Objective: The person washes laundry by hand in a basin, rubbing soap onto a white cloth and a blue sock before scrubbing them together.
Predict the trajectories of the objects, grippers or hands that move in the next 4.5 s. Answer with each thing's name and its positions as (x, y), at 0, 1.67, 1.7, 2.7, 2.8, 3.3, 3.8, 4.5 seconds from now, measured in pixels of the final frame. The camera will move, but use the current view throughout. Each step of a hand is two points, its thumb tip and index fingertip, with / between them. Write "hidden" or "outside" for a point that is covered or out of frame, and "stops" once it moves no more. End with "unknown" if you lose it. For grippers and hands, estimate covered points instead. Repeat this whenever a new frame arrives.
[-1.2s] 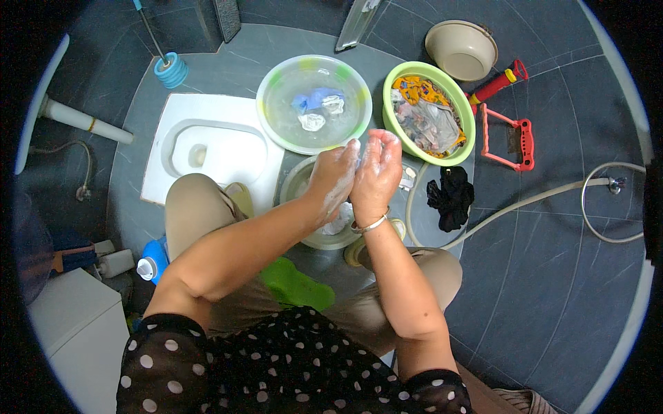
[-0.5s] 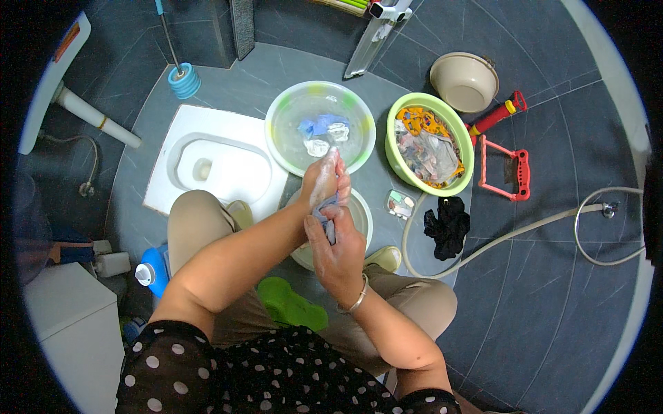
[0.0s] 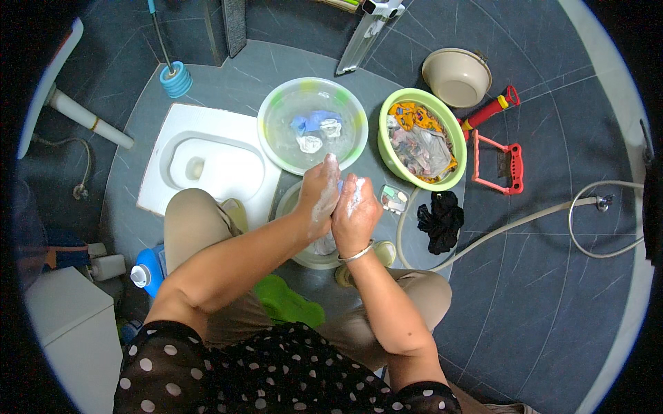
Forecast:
light blue sock: (341, 188) (354, 205) (353, 206) (314, 117) stops
sheer beige sock: hidden hidden hidden (315, 204) (308, 209) (332, 201) (377, 203) (375, 187)
left hand: (331, 154)/(341, 172) (349, 183)/(352, 182) (352, 186)/(355, 187) (308, 146)/(305, 146) (307, 148)/(305, 147) (330, 169)/(327, 163) (359, 217)/(362, 208) (371, 198)/(376, 175)
right hand: (350, 178)/(349, 186) (385, 170)/(370, 177) (383, 171)/(369, 178) (315, 205)/(323, 200) (313, 206)/(320, 204) (342, 202)/(341, 202) (396, 184)/(396, 184) (384, 197)/(386, 177)

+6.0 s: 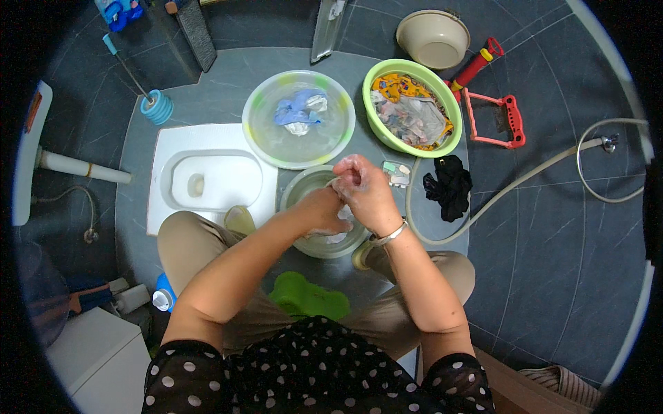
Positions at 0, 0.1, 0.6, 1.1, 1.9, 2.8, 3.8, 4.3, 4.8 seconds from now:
sheer beige sock: (338, 188) (338, 189) (343, 162) (340, 166) (322, 170) (320, 175) (351, 163) (343, 164) (344, 160)
left hand: (345, 226)/(347, 199) (348, 223)/(352, 193) (342, 173)/(363, 173) (306, 140)/(351, 147) (304, 148)/(321, 142) (303, 157)/(328, 153) (337, 143)/(368, 139) (329, 147)/(358, 139) (327, 153)/(356, 148)
right hand: (343, 179)/(340, 171) (341, 175)/(339, 168) (343, 188)/(353, 175) (327, 200)/(329, 191) (342, 187)/(340, 190) (347, 167)/(342, 164) (360, 155)/(362, 156) (356, 158)/(362, 143) (337, 176)/(340, 175)

